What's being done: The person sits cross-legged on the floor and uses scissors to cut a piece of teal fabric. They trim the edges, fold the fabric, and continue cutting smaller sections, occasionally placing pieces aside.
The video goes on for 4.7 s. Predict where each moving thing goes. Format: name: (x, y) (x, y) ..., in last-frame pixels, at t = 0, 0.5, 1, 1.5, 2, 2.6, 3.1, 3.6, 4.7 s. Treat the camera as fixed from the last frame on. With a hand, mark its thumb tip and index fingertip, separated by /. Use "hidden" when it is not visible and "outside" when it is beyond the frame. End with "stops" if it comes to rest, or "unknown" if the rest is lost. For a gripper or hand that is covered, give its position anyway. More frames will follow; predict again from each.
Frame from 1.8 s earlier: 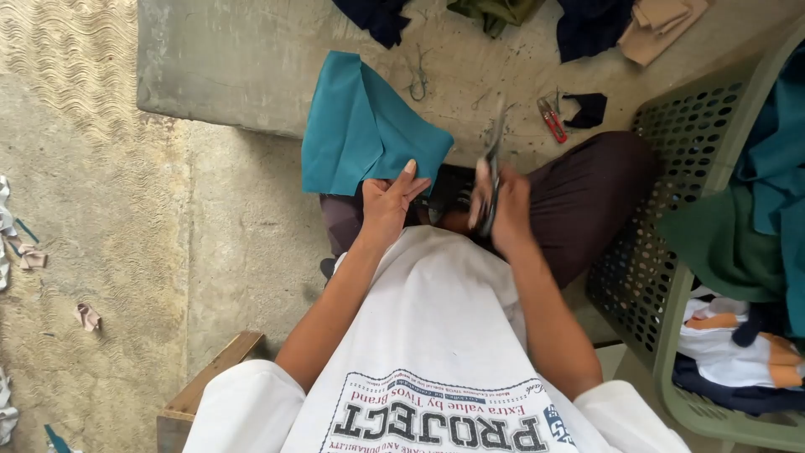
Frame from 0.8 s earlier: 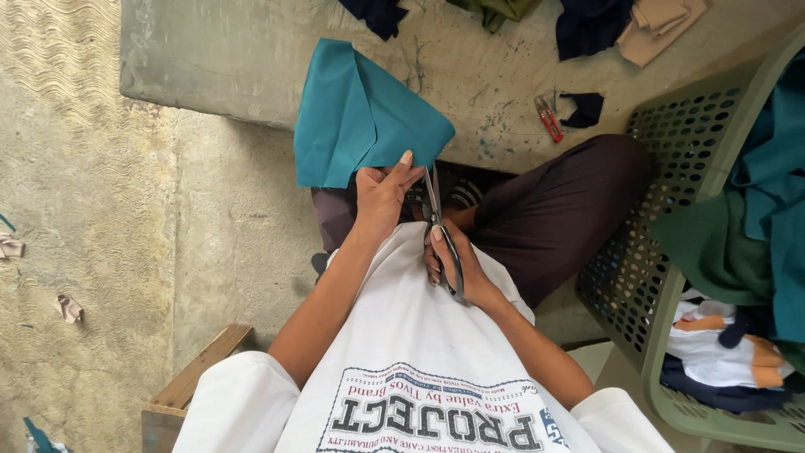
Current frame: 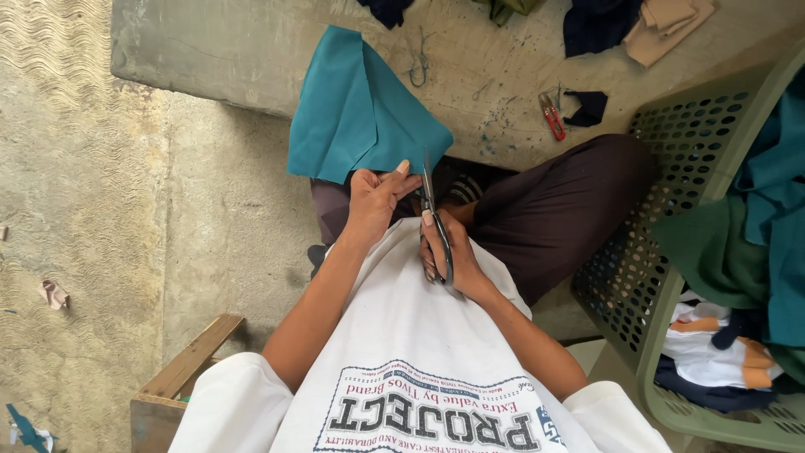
black-handled scissors: (431, 215) (429, 212) (428, 211) (426, 211) (425, 210) (423, 206) stops
left hand: (408, 166)/(402, 201) (408, 169)/(408, 198) (410, 169)/(414, 191) (413, 170)/(415, 180) (405, 171)/(401, 181) (405, 176)/(400, 182) (409, 174)/(401, 184) (409, 177)/(399, 192) (408, 182)/(395, 189)
right hand: (425, 211)/(419, 235) (419, 207)/(418, 235) (416, 206)/(417, 233) (417, 207)/(418, 235) (415, 202)/(414, 232) (416, 193)/(409, 224) (409, 197)/(408, 229) (416, 188)/(408, 221) (407, 190)/(405, 226)

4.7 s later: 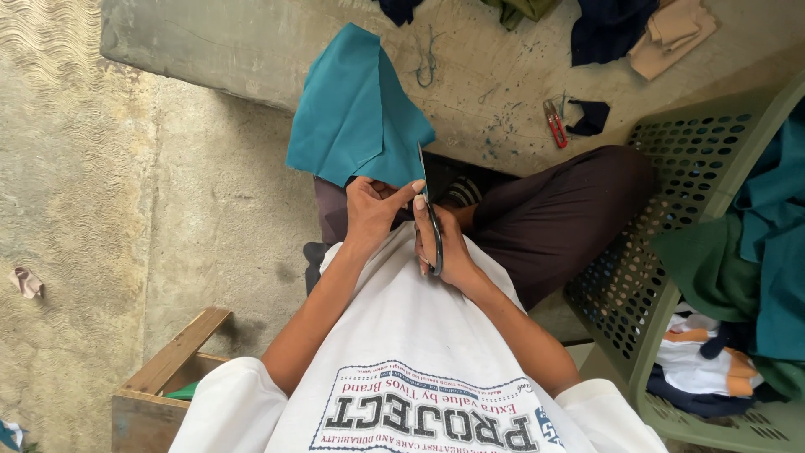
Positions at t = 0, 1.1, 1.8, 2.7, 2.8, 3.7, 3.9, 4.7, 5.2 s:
black-handled scissors: (428, 210) (426, 221) (422, 205) (426, 197) (426, 197) (426, 194) (425, 194) (425, 187) (425, 181)
left hand: (416, 186)/(402, 192) (411, 182)/(392, 200) (410, 185)/(399, 193) (415, 184)/(396, 202) (418, 182)/(391, 206) (414, 190)/(388, 214) (413, 192)/(391, 213) (414, 195)/(390, 216) (432, 197)/(397, 224)
right hand: (418, 196)/(413, 231) (431, 200)/(408, 241) (423, 183)/(398, 222) (424, 179)/(402, 212) (426, 179)/(401, 212) (421, 178)/(402, 207) (419, 182)/(405, 212) (422, 172)/(406, 203) (420, 156)/(399, 195)

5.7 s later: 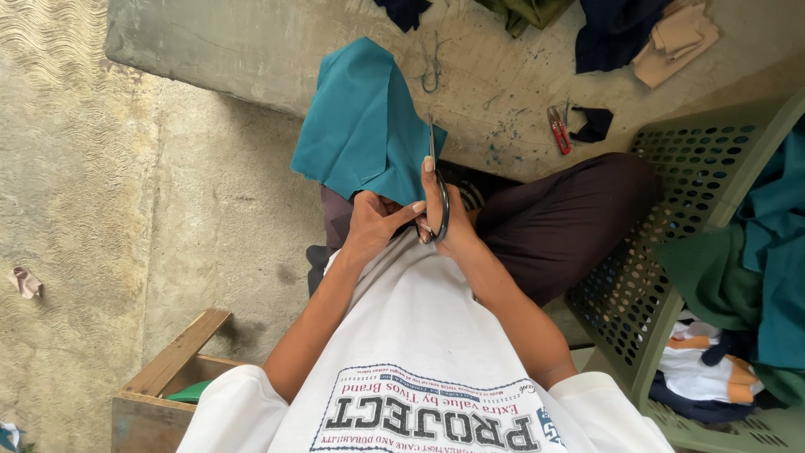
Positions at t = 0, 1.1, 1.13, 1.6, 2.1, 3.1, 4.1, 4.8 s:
large teal fabric piece: (364, 123) (376, 116) stops
black-handled scissors: (433, 181) (468, 220) (465, 222) (456, 224) (452, 222) (450, 224) (457, 219) (493, 162)
left hand: (423, 200)/(391, 222) (443, 173)/(436, 178) (444, 171)/(437, 178) (449, 158)/(431, 183) (451, 157)/(422, 198) (447, 163)/(423, 195) (437, 176)/(429, 185) (449, 167)/(442, 181)
right hand: (426, 163)/(418, 207) (458, 211)/(449, 234) (456, 212)/(447, 236) (444, 215)/(442, 240) (442, 210)/(441, 239) (434, 215)/(438, 242) (451, 214)/(439, 239) (455, 168)/(469, 172)

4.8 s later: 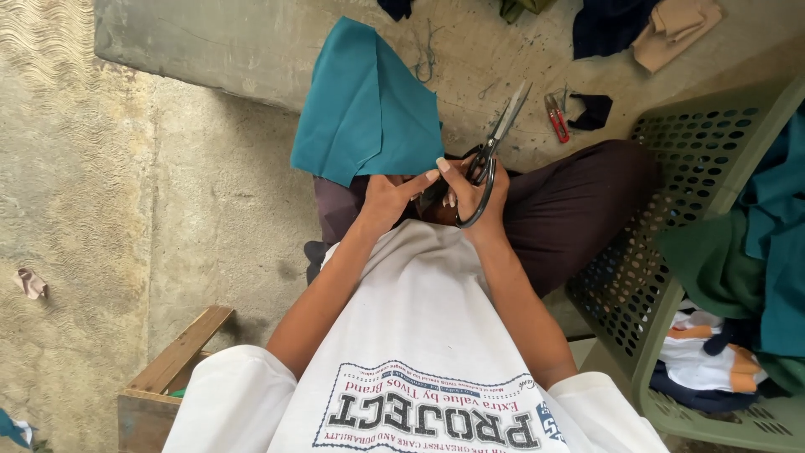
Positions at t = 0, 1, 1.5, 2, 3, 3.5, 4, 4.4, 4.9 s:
black-handled scissors: (487, 154) (449, 211) (447, 205) (446, 204) stops
left hand: (441, 160)/(434, 174) (433, 130)/(425, 143) (429, 138)/(422, 130) (429, 138)/(419, 125) (433, 143)/(417, 119) (437, 148)/(412, 122) (437, 145)/(399, 123) (443, 144)/(408, 123) (445, 147)/(404, 120)
right hand: (448, 160)/(462, 164) (441, 202)/(419, 221) (438, 196)/(420, 224) (436, 197)/(420, 228) (432, 201)/(423, 228) (435, 196)/(421, 226) (435, 195)/(422, 225) (430, 197)/(422, 226) (440, 196)/(421, 225)

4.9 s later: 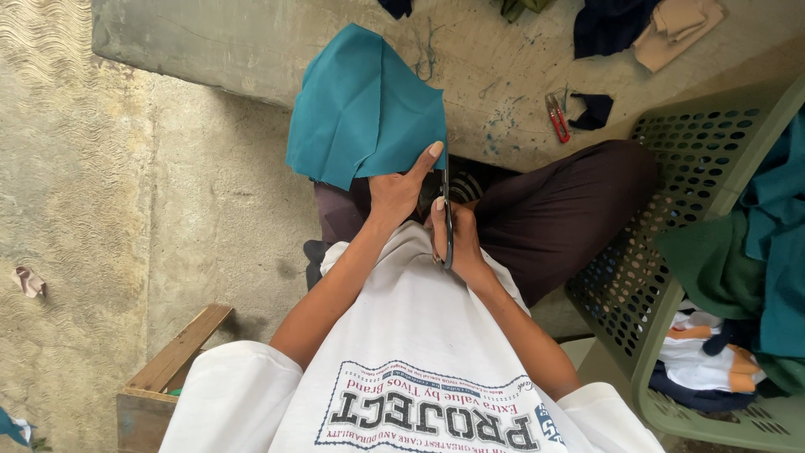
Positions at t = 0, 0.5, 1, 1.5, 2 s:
large teal fabric piece: (366, 111) (367, 111) (364, 112) (351, 112) (347, 116)
black-handled scissors: (448, 200) (446, 201) (482, 140) (485, 113) (486, 114)
left hand: (447, 148)/(405, 121) (447, 157)/(416, 135) (438, 142)/(419, 137) (406, 148)/(404, 156) (370, 174)/(369, 195)
right hand: (441, 197)/(422, 227) (435, 196)/(424, 226) (474, 143)/(482, 166) (481, 120)/(491, 121) (421, 131)/(429, 121)

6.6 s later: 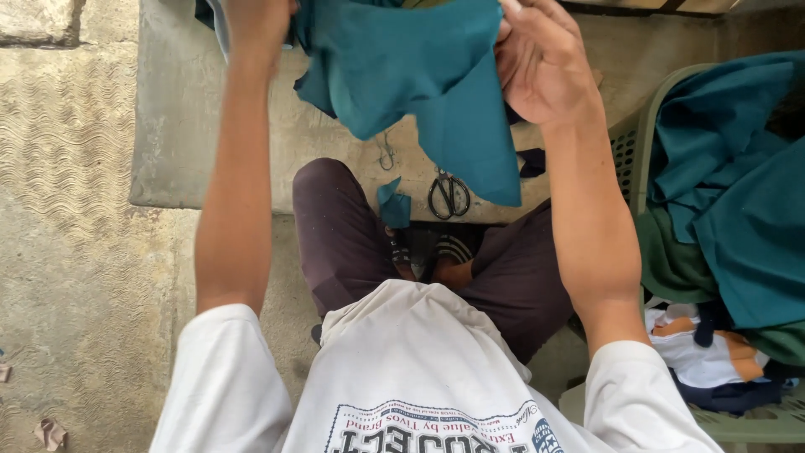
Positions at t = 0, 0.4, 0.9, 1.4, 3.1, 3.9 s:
large teal fabric piece: (413, 69) (450, 57) (494, 89) (511, 66) (437, 49) (445, 50)
left hand: outside/(314, 8) (399, 132)/(416, 129) (360, 167)/(431, 119) (424, 120)/(434, 80) unknown
right hand: (510, 6)/(492, 2) outside (615, 38)/(617, 19) (652, 7)/(659, 45) (566, 36)/(615, 3) (566, 4)/outside

